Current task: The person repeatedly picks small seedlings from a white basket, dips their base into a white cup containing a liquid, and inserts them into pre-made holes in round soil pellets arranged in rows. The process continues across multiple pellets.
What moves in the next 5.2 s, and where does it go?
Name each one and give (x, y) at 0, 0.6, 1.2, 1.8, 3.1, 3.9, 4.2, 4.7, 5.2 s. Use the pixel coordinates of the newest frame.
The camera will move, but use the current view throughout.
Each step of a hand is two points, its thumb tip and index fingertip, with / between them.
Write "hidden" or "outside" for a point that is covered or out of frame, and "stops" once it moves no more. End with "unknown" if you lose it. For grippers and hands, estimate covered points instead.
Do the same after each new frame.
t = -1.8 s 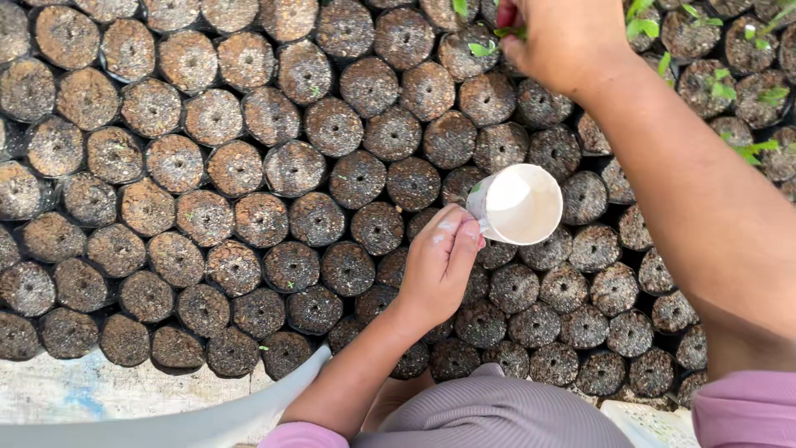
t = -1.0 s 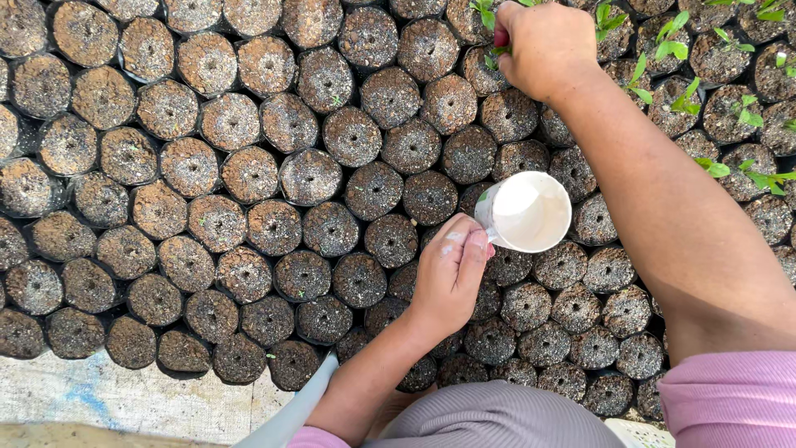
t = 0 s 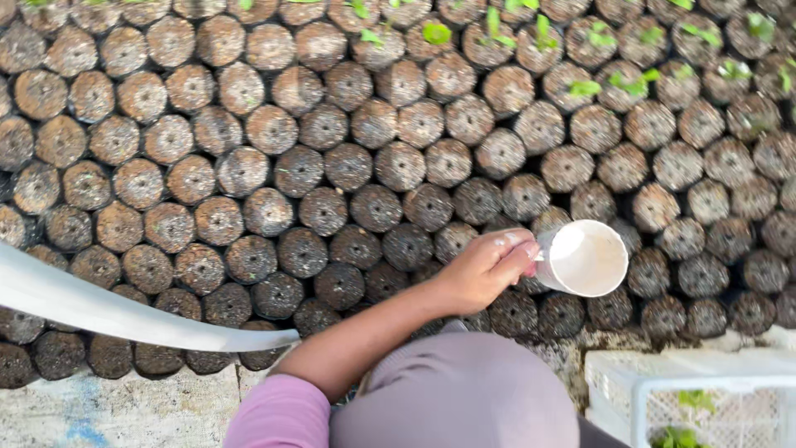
white cup with handle: (582, 258) (661, 334) (671, 347) (674, 355) (610, 266) (492, 200) stops
small green seedling: hidden hidden (703, 436) outside (622, 271) (550, 82) (545, 88) (539, 92) (539, 93)
left hand: (533, 248)/(531, 266) (624, 306)/(598, 321) (629, 320)/(605, 334) (636, 326)/(610, 340) (582, 269)/(571, 262) (460, 213)/(458, 224) (458, 211)/(457, 218) (461, 211)/(457, 221) (464, 214)/(461, 222)
right hand: (710, 314)/(730, 289) (618, 421)/(628, 398) (707, 444)/(712, 443) outside (636, 285)/(645, 276) (555, 87)/(559, 89) (556, 95)/(554, 96) (542, 100)/(544, 100) (538, 101)/(537, 83)

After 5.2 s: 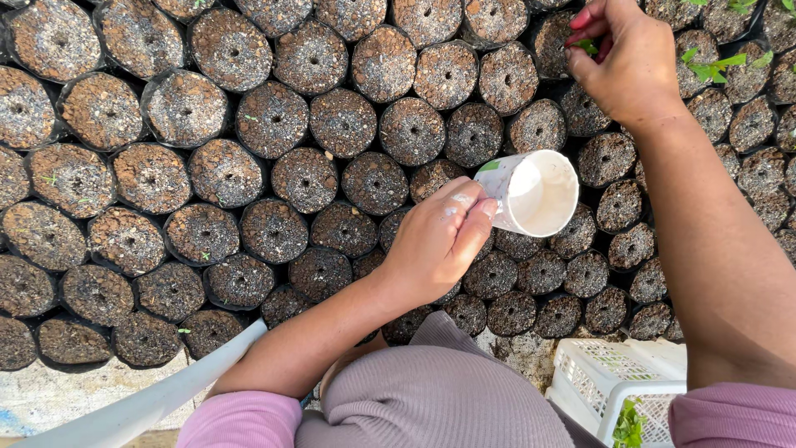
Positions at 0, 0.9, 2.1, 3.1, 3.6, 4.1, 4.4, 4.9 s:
white cup with handle: (530, 193) (549, 211) (539, 207) (667, 405) (674, 401) (667, 395) (674, 385) (684, 376)
small green seedling: (585, 47) (563, 55) stops
leafy green seedling: hidden hidden hidden (639, 384) (639, 384) (649, 386) (668, 401) (717, 416)
left hand: (490, 209)/(479, 214) (506, 221)/(485, 232) (494, 218)/(484, 237) (650, 379)/(616, 383) (657, 382)/(629, 385) (648, 376)/(623, 378) (649, 365)/(626, 369) (655, 354)/(624, 361)
right hand: (577, 56)/(583, 32) (685, 126)/(700, 104) (607, 43)/(613, 25) (623, 425)/(635, 416) (609, 369)/(625, 364) (615, 372)/(628, 374) (675, 419)/(703, 414) (736, 447)/outside

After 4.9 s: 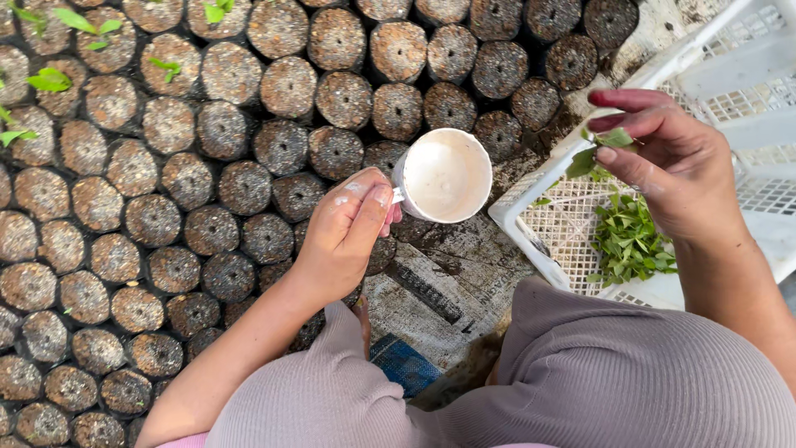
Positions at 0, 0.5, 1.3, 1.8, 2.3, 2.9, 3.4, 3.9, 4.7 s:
white cup with handle: (444, 175) (367, 172) (278, 185) (286, 194) (279, 195) (226, 194) (170, 197) (169, 194) (180, 194)
leafy green seedling: (598, 149) (536, 131) (381, 107) (328, 161) (316, 180) (99, 81) (101, 71) (107, 86) (96, 95)
left hand: (385, 190)/(393, 213) (311, 193)/(329, 217) (240, 215)/(264, 226) (258, 219)/(276, 221) (256, 218)/(271, 207) (204, 225)/(231, 235) (162, 240)/(192, 239) (161, 235)/(193, 236) (170, 232)/(199, 234)
right hand: (614, 165)/(626, 148) (540, 119)/(522, 96) (378, 130)/(353, 122) (335, 176)/(308, 163) (336, 184)/(315, 177) (142, 81)/(127, 73) (139, 72)/(126, 67) (147, 81)/(137, 80) (118, 69)/(87, 59)

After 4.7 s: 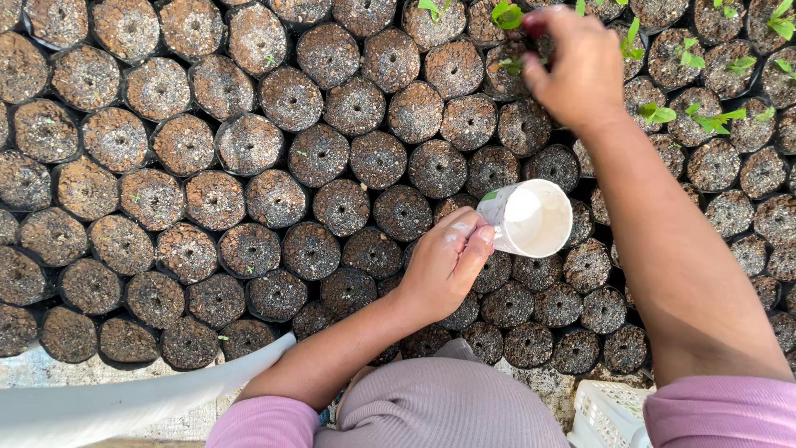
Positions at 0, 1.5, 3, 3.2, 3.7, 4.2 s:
white cup with handle: (529, 219) (651, 422) outside outside (732, 255) (714, 264)
long-leaved green seedling: hidden hidden outside outside (709, 295) (702, 275)
left hand: (488, 231)/(485, 244) (630, 399)/(606, 405) outside/(756, 402) outside/(747, 357) (681, 242)/(648, 259) (667, 249)/(638, 266)
right hand: (534, 59)/(533, 34) outside outside outside (735, 305)/(734, 281) (721, 285)/(722, 280)

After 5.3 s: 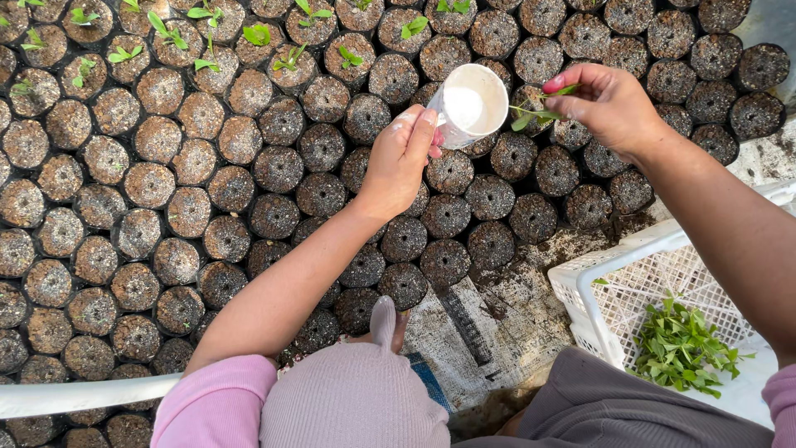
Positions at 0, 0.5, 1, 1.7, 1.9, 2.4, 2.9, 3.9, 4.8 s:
white cup with handle: (470, 105) (470, 105) (468, 112) (506, 131) (445, 124) (335, 111) (326, 107) (278, 152) (289, 149)
long-leaved green seedling: (540, 109) (547, 109) (758, 224) (710, 127) (550, 63) (340, 79) (329, 82) hidden (239, 76)
left hand: (431, 115)/(439, 139) (430, 114)/(438, 139) (421, 124)/(431, 147) (461, 138)/(463, 162) (405, 144)/(415, 162) (314, 142)/(328, 156) (307, 138)/(323, 150) (267, 189)/(288, 197) (277, 185)/(295, 195)
right hand: (553, 104)/(549, 92) (564, 98)/(560, 91) (741, 203)/(733, 190) (692, 146)/(680, 130) (544, 90)/(523, 81) (360, 93)/(350, 74) (346, 103)/(339, 83) (275, 77)/(270, 72) (264, 37)/(251, 12)

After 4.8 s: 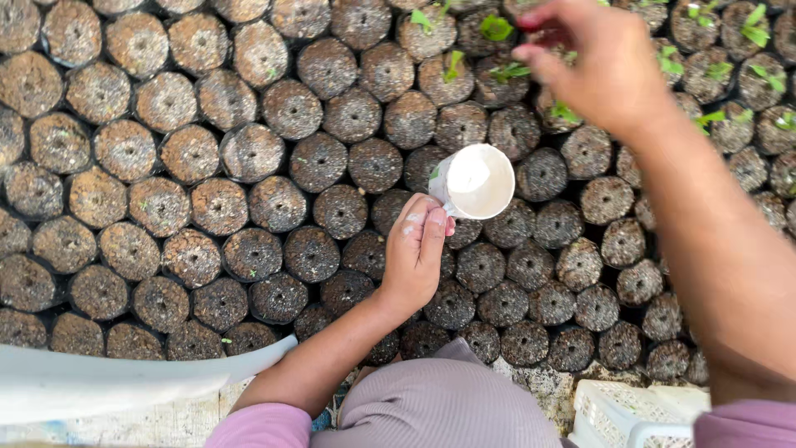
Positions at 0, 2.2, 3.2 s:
white cup with handle: (474, 182) (544, 230) (428, 211)
left hand: (440, 210)/(446, 226) (511, 228)/(502, 246) (402, 247)/(409, 252)
right hand: (524, 56)/(531, 23) (726, 58)/(703, 39) (436, 46)/(434, 12)

